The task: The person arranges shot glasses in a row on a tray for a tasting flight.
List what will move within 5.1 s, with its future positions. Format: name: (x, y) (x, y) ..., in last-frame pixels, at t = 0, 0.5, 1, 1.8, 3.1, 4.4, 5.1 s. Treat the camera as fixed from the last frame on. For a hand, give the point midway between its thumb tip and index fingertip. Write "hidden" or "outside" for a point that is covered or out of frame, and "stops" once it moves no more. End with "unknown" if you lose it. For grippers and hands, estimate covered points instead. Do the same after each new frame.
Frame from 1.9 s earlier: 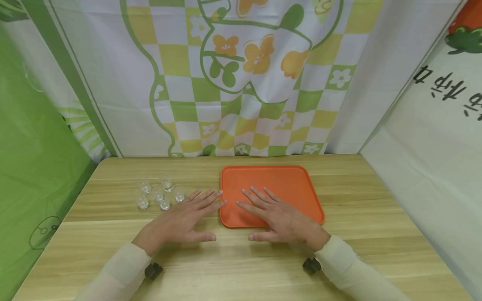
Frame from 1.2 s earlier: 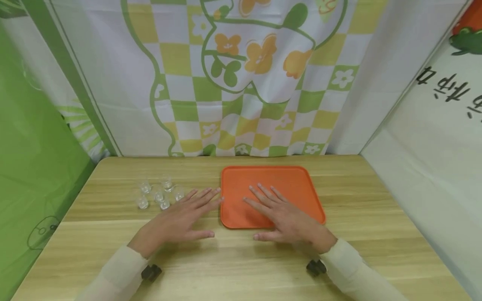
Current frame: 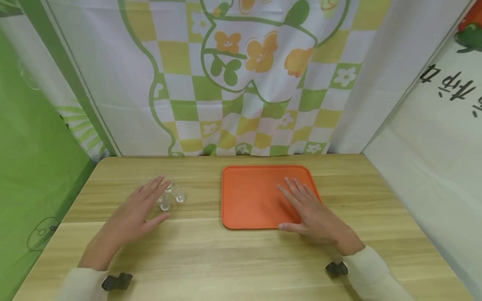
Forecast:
clear shot glass: (142, 201) (142, 201) (142, 201) (142, 201) (142, 201) (142, 190) (169, 182)
left hand: (174, 197) (158, 194) (147, 192) (145, 196) (146, 194) (154, 182) (183, 178)
right hand: (282, 204) (295, 201) (303, 202) (312, 203) stops

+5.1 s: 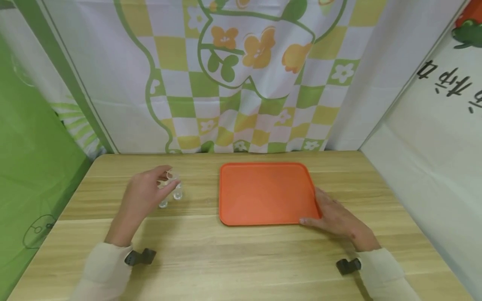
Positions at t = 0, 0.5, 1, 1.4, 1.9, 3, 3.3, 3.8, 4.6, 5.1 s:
clear shot glass: (166, 179) (192, 176) (212, 176) (224, 174) stops
left hand: (180, 175) (201, 171) (222, 171) (230, 170) (233, 171) (233, 172) (233, 171) (232, 171) (219, 177) (202, 183)

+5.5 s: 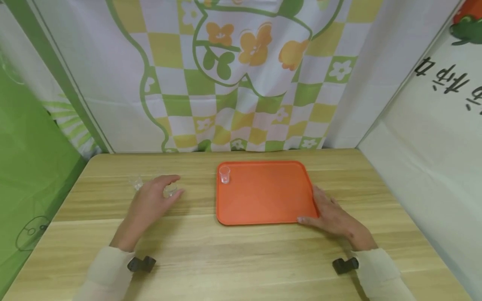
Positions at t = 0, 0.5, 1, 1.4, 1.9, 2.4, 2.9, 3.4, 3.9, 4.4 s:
left hand: (186, 184) (176, 182) (171, 182) (169, 183) (166, 183) (163, 183) (160, 183) stops

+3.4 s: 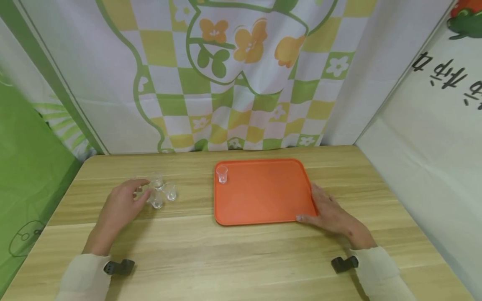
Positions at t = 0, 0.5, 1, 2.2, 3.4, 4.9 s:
left hand: (155, 185) (153, 184) (153, 185) (151, 185) (150, 188) (149, 193)

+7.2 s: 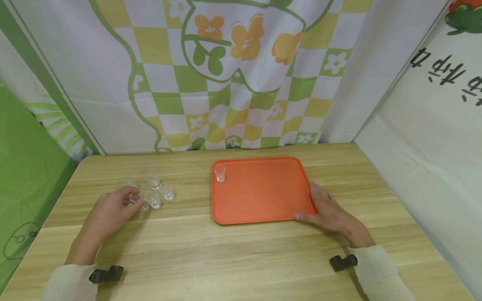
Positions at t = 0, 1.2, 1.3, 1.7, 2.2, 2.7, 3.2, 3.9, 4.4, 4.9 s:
clear shot glass: (137, 200) (140, 202) (141, 202) (142, 203) (147, 202) (151, 201) (154, 202) (164, 201) (171, 201) (178, 199)
left hand: (148, 197) (152, 200) (153, 201) (155, 202) (159, 200) (163, 199) (166, 200) (175, 201) (181, 202) (187, 198)

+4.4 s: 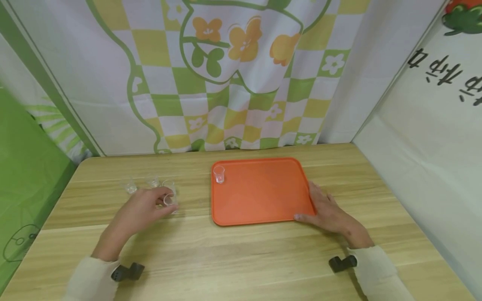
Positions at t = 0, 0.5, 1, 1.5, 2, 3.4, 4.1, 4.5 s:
clear shot glass: (170, 202) (177, 200) (183, 199) (187, 198) (192, 197) (198, 196) stops
left hand: (180, 203) (187, 199) (192, 196) (196, 196) (200, 195) (208, 192) stops

